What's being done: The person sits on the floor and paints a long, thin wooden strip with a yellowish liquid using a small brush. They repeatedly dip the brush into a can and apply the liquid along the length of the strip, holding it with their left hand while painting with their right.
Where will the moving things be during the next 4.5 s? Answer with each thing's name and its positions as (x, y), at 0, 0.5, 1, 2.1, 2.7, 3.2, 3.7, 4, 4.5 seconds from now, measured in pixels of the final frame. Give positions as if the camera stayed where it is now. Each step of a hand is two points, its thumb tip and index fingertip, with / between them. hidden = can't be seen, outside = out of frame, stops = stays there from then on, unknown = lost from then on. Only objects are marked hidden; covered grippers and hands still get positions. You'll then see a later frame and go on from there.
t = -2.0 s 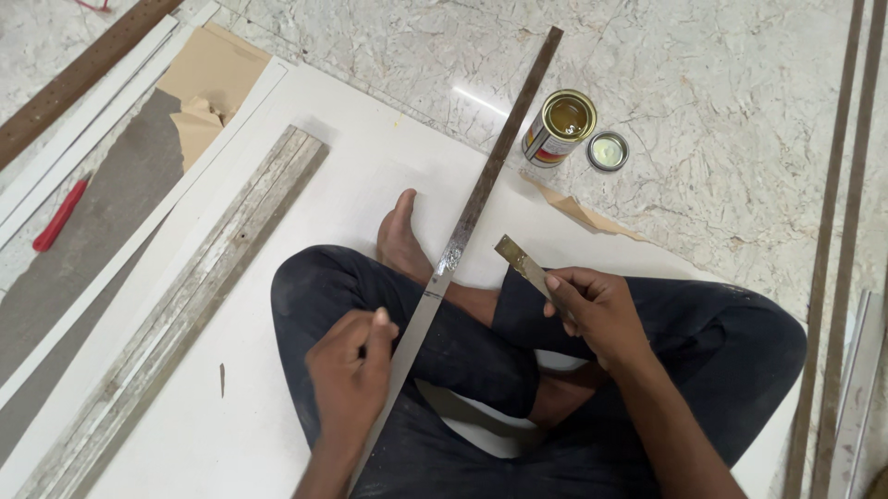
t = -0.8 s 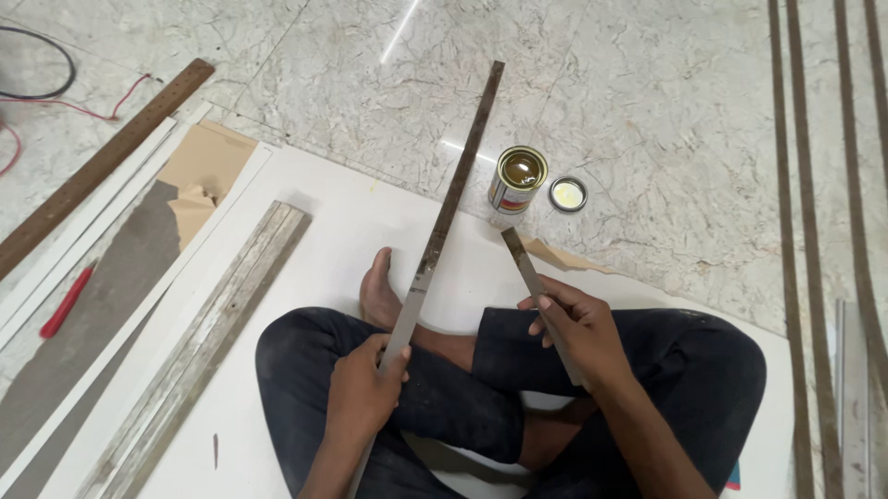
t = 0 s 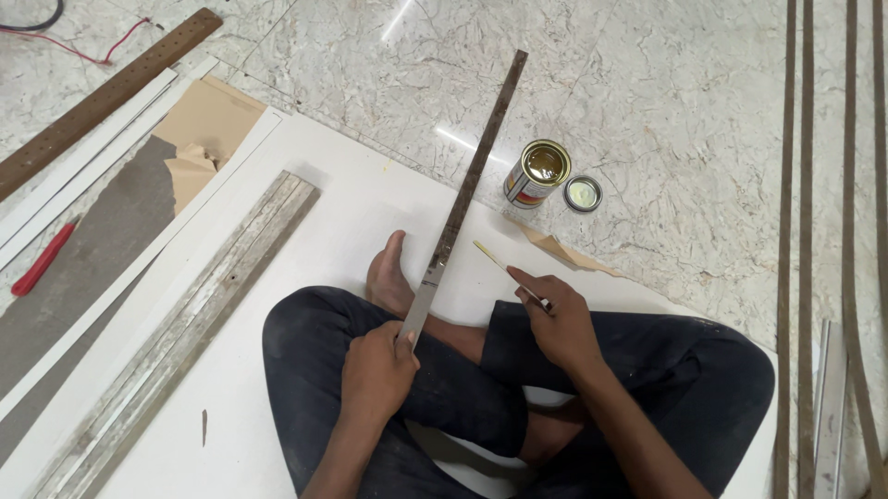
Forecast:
small flat applicator stick (brush): (524, 284) (505, 302) (488, 303) (507, 267) (486, 280) (496, 268) (480, 283) (475, 285) (491, 273)
left hand: (409, 331)/(414, 341) (411, 326)/(419, 333) (412, 321)/(430, 327) (417, 324)/(433, 324) (415, 321)/(432, 312) (417, 322)/(433, 319) (417, 322)/(434, 311) (417, 323)/(434, 314) (421, 323)/(436, 307)
right hand: (522, 294)/(511, 267) (517, 318)/(488, 290) (490, 312)/(467, 287) (527, 286)/(495, 254) (505, 294)/(471, 273) (515, 285)/(482, 258) (507, 298)/(464, 275) (498, 304)/(459, 279) (520, 292)/(474, 267)

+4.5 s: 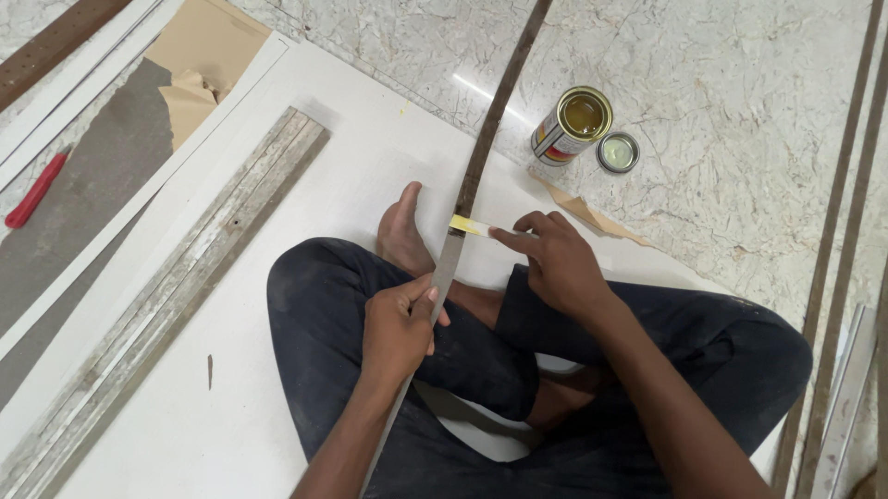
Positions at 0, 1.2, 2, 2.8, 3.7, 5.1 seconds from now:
long thin wooden strip: (457, 233) (455, 237) (455, 240) (459, 233) (466, 227) (462, 176)
small flat applicator stick (brush): (511, 238) (506, 254) (519, 267) (513, 227) (545, 238) (644, 136)
left hand: (434, 288)/(450, 272) (434, 286)/(450, 271) (434, 285)/(450, 271) (437, 284)/(451, 269) (437, 284)/(451, 273) (427, 285)/(421, 261)
right hand: (540, 261)/(492, 231) (533, 273)/(484, 248) (541, 287)/(496, 256) (535, 243)/(492, 211) (561, 256)/(539, 218) (661, 149)/(644, 143)

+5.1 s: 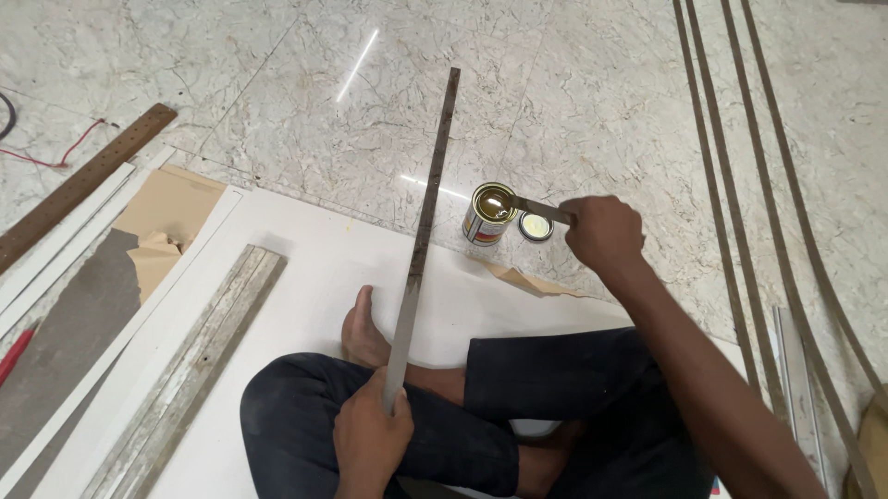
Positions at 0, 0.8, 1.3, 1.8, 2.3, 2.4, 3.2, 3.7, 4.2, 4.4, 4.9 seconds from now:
long thin wooden strip: (413, 281) (408, 275) (411, 276) (429, 255) (433, 258) (434, 256) (437, 258) (438, 269) (435, 281) stops
small flat applicator stick (brush): (561, 216) (525, 181) (549, 211) (547, 206) (547, 213) (553, 219) (517, 248) (499, 264) (484, 261) (484, 267) (487, 290)
left hand: (400, 392)/(391, 369) (396, 390)/(386, 362) (397, 393)/(389, 368) (409, 384)/(397, 349) (411, 374)/(398, 348) (411, 373)/(398, 348) (419, 348)/(430, 350) (428, 335)/(436, 336) stops
right hand: (578, 224)/(563, 221) (503, 199)/(520, 191) (552, 228)/(560, 214) (555, 215)/(547, 213) (550, 214)/(536, 223) (554, 213)/(536, 218) (525, 264)/(508, 237) (510, 278)/(487, 255) (498, 274)/(471, 251) (497, 278)/(468, 255) (500, 307)/(467, 284)

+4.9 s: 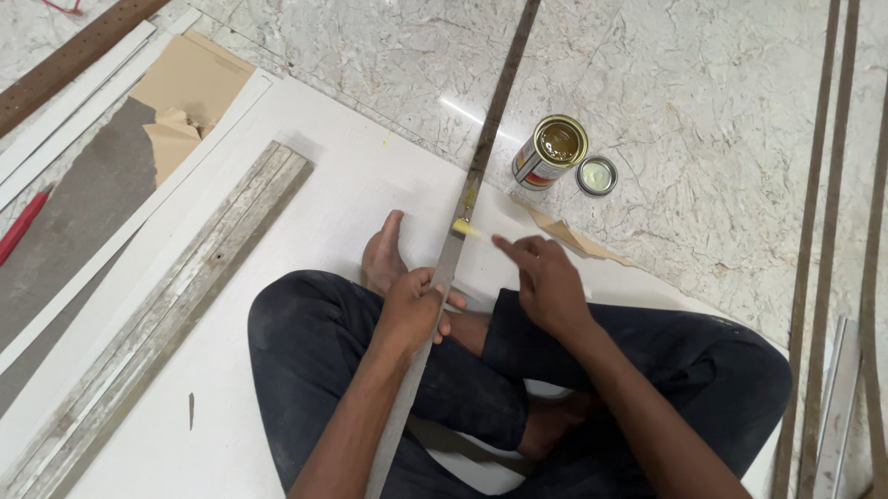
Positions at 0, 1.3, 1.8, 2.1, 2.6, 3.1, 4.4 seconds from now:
small flat applicator stick (brush): (513, 249) (516, 223) (519, 201) (521, 198) (518, 219) (521, 187) (509, 236)
right hand: (523, 270)/(493, 239) (535, 237)/(505, 213) (536, 214)/(508, 193) (541, 213)/(510, 189) (540, 232)/(504, 211) (537, 202)/(503, 179) (529, 252)/(491, 231)

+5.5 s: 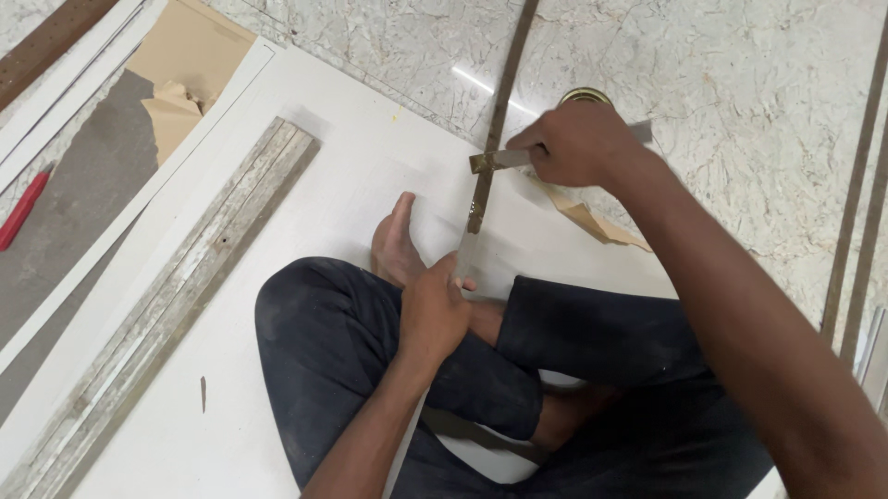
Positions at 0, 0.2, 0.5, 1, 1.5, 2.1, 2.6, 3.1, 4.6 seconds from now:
small flat applicator stick (brush): (558, 148) (554, 143) (555, 173) (536, 188) (533, 233) (539, 198) (530, 242) (536, 201) (530, 237)
left hand: (455, 279)/(469, 256) (457, 284)/(459, 254) (461, 271)/(479, 255) (460, 300)/(471, 284) (461, 296)/(477, 286) (463, 298)/(480, 282) (465, 291)/(480, 280) (465, 293)/(482, 277) (470, 280)/(484, 267)
right hand: (545, 150)/(509, 151) (531, 158)/(502, 160) (568, 174)/(546, 162) (553, 198)/(521, 170) (546, 242)/(507, 221) (552, 213)/(515, 192) (546, 257)/(509, 235) (547, 213)/(515, 195) (543, 251)/(506, 232)

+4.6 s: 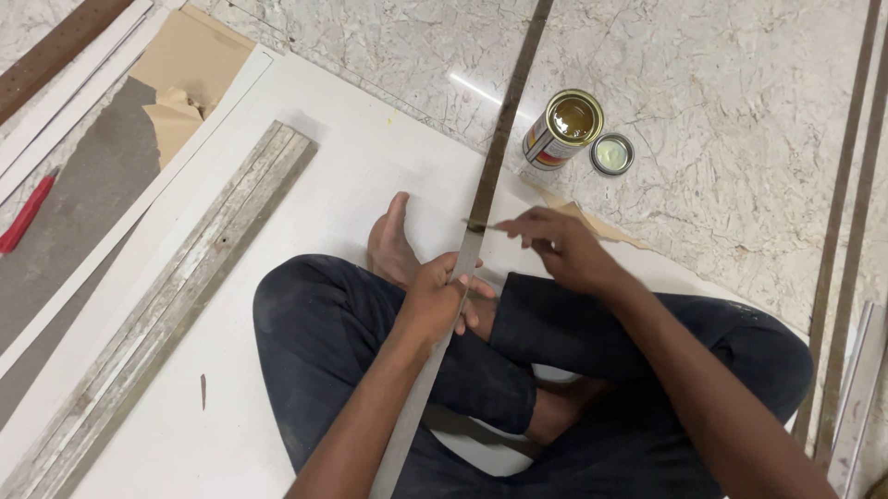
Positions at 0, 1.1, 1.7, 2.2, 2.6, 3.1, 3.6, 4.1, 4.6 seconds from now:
small flat applicator stick (brush): (523, 233) (517, 262) (531, 203) (537, 238) (561, 226) (548, 173) (545, 174) (534, 179) (534, 223)
left hand: (464, 277)/(478, 263) (451, 298)/(468, 287) (456, 293)/(470, 283) (455, 293)/(470, 284) (454, 301)/(468, 285) (453, 300)/(468, 288) (455, 299)/(467, 289) (451, 294)/(470, 283) (453, 290)/(472, 278)
right hand: (537, 247)/(498, 228) (534, 275)/(494, 253) (544, 218)/(511, 190) (552, 258)/(512, 228) (542, 225)/(511, 204) (526, 197)/(516, 196) (521, 197)/(500, 193) (536, 181)/(516, 175) (542, 235)/(507, 209)

